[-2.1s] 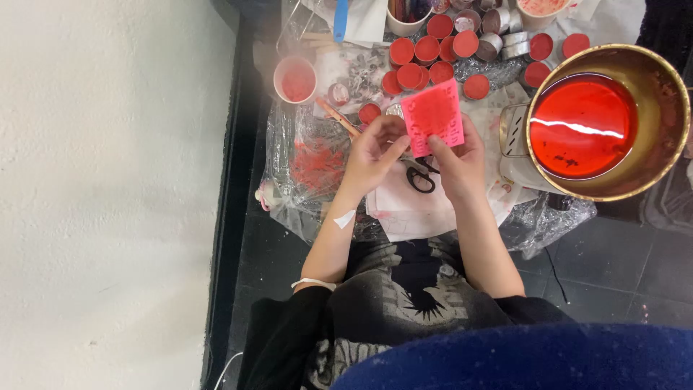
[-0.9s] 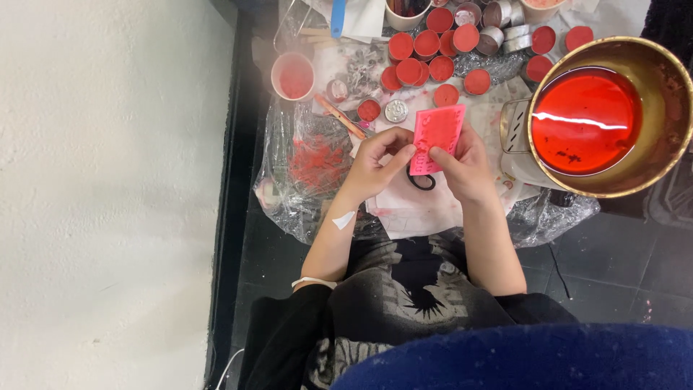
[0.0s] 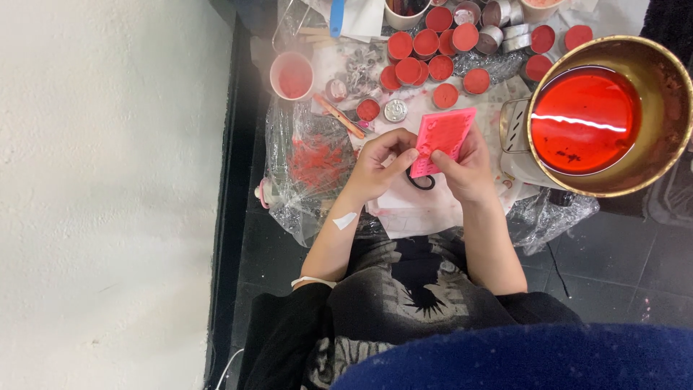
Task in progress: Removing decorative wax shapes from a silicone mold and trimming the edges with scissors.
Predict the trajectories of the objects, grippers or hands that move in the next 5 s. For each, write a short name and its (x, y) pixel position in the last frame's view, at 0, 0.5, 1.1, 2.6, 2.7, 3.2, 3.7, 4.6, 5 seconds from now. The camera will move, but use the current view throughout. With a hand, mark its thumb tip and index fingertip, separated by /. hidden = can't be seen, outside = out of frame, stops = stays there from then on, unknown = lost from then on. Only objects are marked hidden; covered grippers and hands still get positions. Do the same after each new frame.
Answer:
pink silicone alphabet mold: (442, 140) (445, 137) (452, 132) (402, 144) (402, 144) (402, 144) (402, 144) (406, 139) (399, 127)
left hand: (415, 154)/(418, 150) (416, 152)/(417, 149) (421, 147)/(420, 131) (399, 137)/(400, 135) (399, 138)/(401, 136) (402, 138)/(402, 135) (401, 142)/(405, 138) (404, 177)/(404, 156) (386, 157)/(388, 144)
right hand: (434, 152)/(445, 118) (434, 150)/(452, 117) (436, 144)/(458, 114) (412, 143)/(416, 133) (413, 142)/(416, 134) (417, 143)/(416, 136) (419, 142)/(419, 140) (418, 173)/(426, 162) (415, 177)/(419, 170)

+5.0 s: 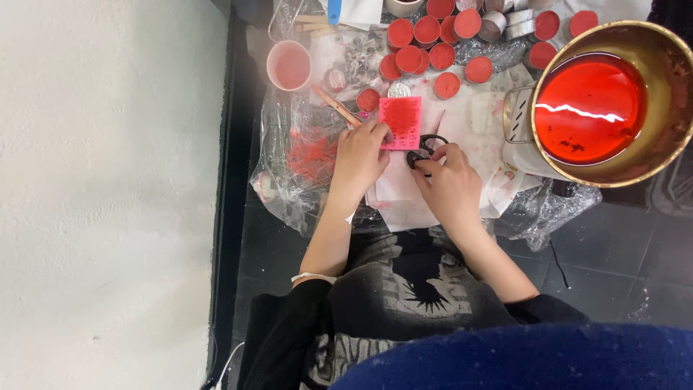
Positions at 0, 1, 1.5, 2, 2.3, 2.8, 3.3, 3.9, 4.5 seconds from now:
left hand: (387, 153)/(388, 140) (416, 151)/(418, 133) (418, 150)/(419, 137) (414, 149)/(419, 135) (413, 143)/(416, 134) (413, 142)/(404, 117) (413, 140)/(408, 120) stops
right hand: (416, 174)/(420, 167) (435, 143)/(421, 147) (433, 144)/(425, 146) (425, 148)/(431, 137) (420, 149)/(427, 139) (420, 148)/(427, 139) (422, 146)/(428, 139) (425, 147)/(432, 140) (426, 146)/(434, 139)

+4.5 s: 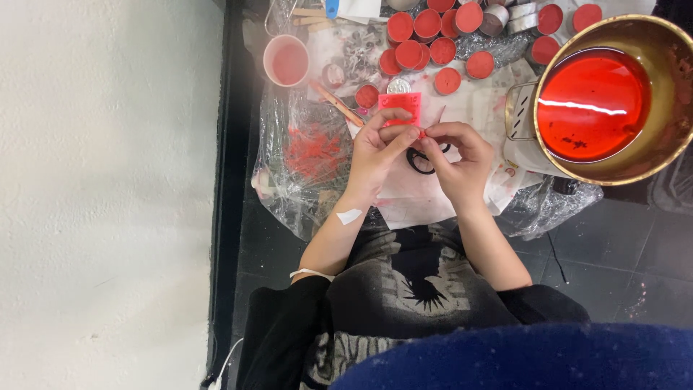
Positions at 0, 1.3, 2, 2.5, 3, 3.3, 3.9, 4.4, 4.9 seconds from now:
pink silicone alphabet mold: (400, 118) (400, 118) (400, 118) (400, 118) (393, 118) (393, 121) (405, 120) (406, 104) (402, 97)
small red wax shape: (422, 133) (418, 131) (415, 132) (397, 120) (287, 52) hidden hidden hidden hidden
left hand: (411, 132)/(407, 114) (408, 138)/(400, 112) (407, 137)/(396, 113) (392, 125)/(377, 104) (374, 129)/(359, 102) (386, 131)/(370, 104) (389, 120)/(390, 104) (385, 112)/(390, 98) (388, 118)/(378, 90)
right hand: (424, 139)/(433, 132) (418, 135)/(426, 125) (415, 137)/(421, 127) (402, 125)/(403, 115) (295, 62)/(293, 52) (378, 78)/(380, 60) (424, 108)/(420, 95) (434, 102)/(426, 86) (425, 116)/(425, 94)

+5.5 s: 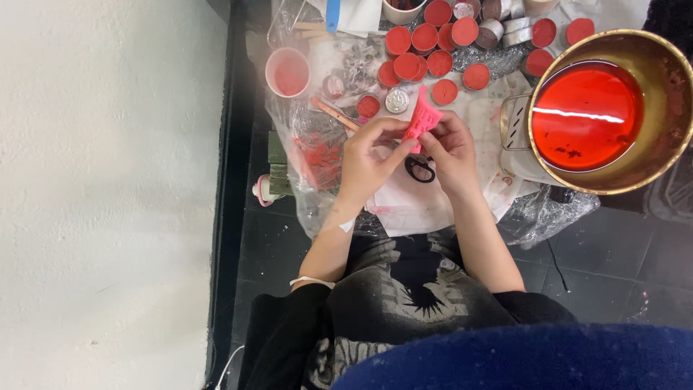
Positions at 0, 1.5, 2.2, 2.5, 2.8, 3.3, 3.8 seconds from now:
pink silicone alphabet mold: (421, 120) (408, 122) (414, 115) (408, 109) (408, 107) (423, 107) (426, 106)
left hand: (413, 140)/(406, 124) (318, 90)/(312, 87) (396, 132)/(395, 107) (385, 124)/(386, 99) (394, 133)/(387, 98) (398, 145)/(391, 113) (390, 132)/(392, 118)
right hand: (424, 133)/(427, 118) (433, 126)/(416, 114) (435, 129)/(427, 113) (446, 125)/(431, 110) (435, 128)/(432, 106) (435, 130)/(437, 107) (433, 137)/(444, 108)

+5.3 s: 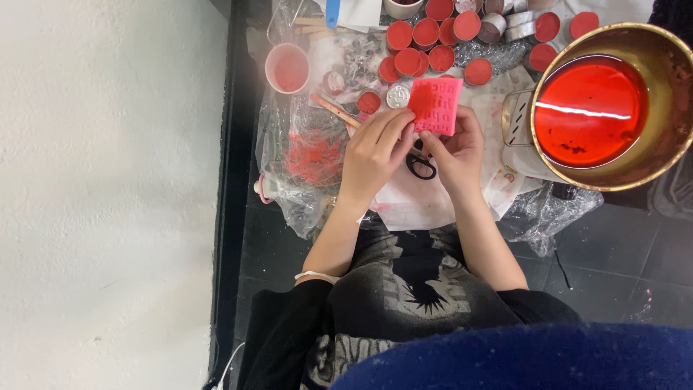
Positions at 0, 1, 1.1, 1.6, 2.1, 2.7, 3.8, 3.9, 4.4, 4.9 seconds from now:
pink silicone alphabet mold: (433, 106) (425, 106) (425, 107) (423, 108) (420, 113) (420, 110) (430, 108) stops
left hand: (410, 126)/(408, 114) (408, 132)/(408, 120) (407, 133)/(408, 121) (408, 133)/(407, 123) (404, 137)/(405, 130) (391, 123)/(386, 95) (418, 139)/(410, 121) (416, 141)/(408, 125) (415, 136)/(410, 125) (409, 130)/(407, 121)

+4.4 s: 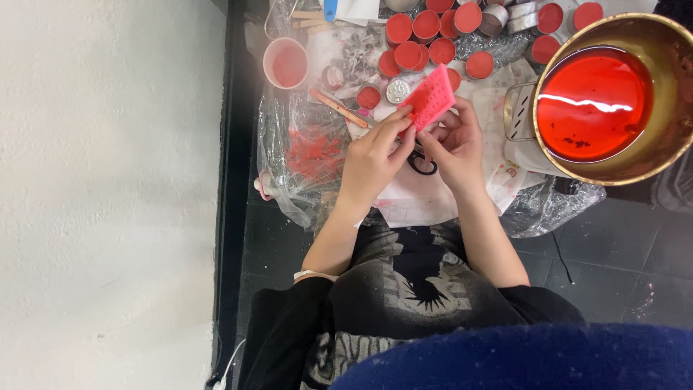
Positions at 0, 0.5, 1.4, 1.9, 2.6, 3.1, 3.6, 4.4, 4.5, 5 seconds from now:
left hand: (413, 131)/(408, 120) (408, 125)/(405, 117) (401, 127)/(386, 91) (417, 133)/(414, 114) (410, 126)/(410, 114) (407, 125)/(409, 114) (408, 123)/(409, 114) (409, 126)/(410, 118) (412, 127)/(411, 116) (408, 128)/(408, 122)
right hand: (421, 133)/(441, 97) (421, 133)/(437, 100) (420, 136)/(434, 99) (423, 133)/(438, 100) (417, 133)/(437, 100) (417, 134)/(436, 106) stops

